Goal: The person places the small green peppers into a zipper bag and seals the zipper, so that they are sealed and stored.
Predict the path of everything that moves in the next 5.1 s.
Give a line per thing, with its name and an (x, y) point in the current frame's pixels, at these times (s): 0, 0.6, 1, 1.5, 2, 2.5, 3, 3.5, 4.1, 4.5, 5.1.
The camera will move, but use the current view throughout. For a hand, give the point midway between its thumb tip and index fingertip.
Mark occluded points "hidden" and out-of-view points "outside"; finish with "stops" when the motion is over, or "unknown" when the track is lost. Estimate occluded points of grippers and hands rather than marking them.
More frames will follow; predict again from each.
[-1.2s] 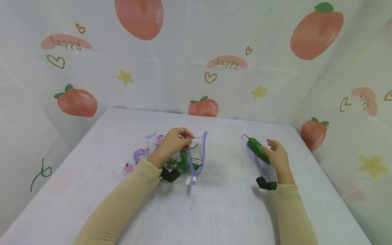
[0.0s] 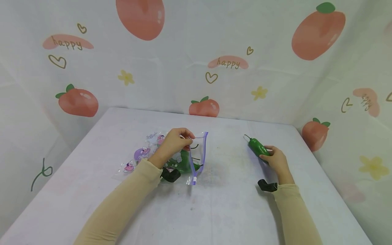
small green pepper: (260, 149) (261, 149) (260, 146) (256, 142) (250, 139) (243, 139) (237, 144) (226, 154) (213, 162) (209, 165) (203, 165)
right hand: (263, 153) (265, 152) (264, 150) (260, 146) (254, 143) (247, 143) (241, 149) (229, 158) (216, 167) (212, 169) (203, 168)

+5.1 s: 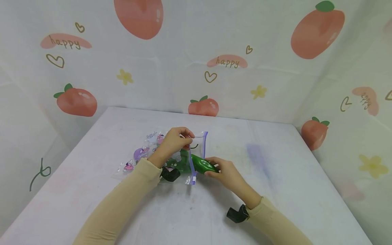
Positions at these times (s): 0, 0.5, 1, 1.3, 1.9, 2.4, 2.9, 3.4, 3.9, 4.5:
small green pepper: (203, 165) (200, 163) (198, 160) (195, 160) (191, 160) (188, 160) stops

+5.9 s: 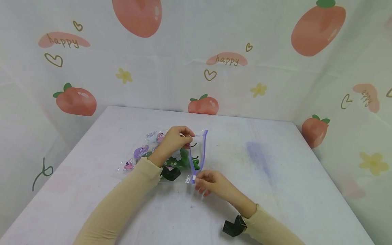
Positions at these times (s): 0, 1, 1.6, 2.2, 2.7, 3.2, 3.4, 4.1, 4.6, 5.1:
left hand: (191, 138) (181, 142) (187, 197) (188, 183) (190, 183) (190, 184) (190, 184) (192, 186) stops
right hand: (193, 184) (192, 183) (192, 183) (192, 183) (192, 183) (194, 170) (194, 166) (197, 157) (198, 152) (199, 146)

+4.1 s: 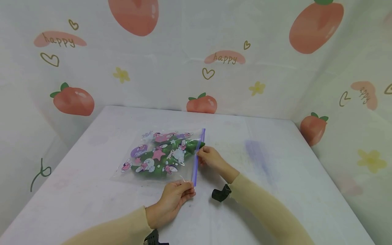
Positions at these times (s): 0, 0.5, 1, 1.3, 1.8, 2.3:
right hand: (196, 156) (197, 151) (198, 145) (200, 139) (200, 132) (199, 130)

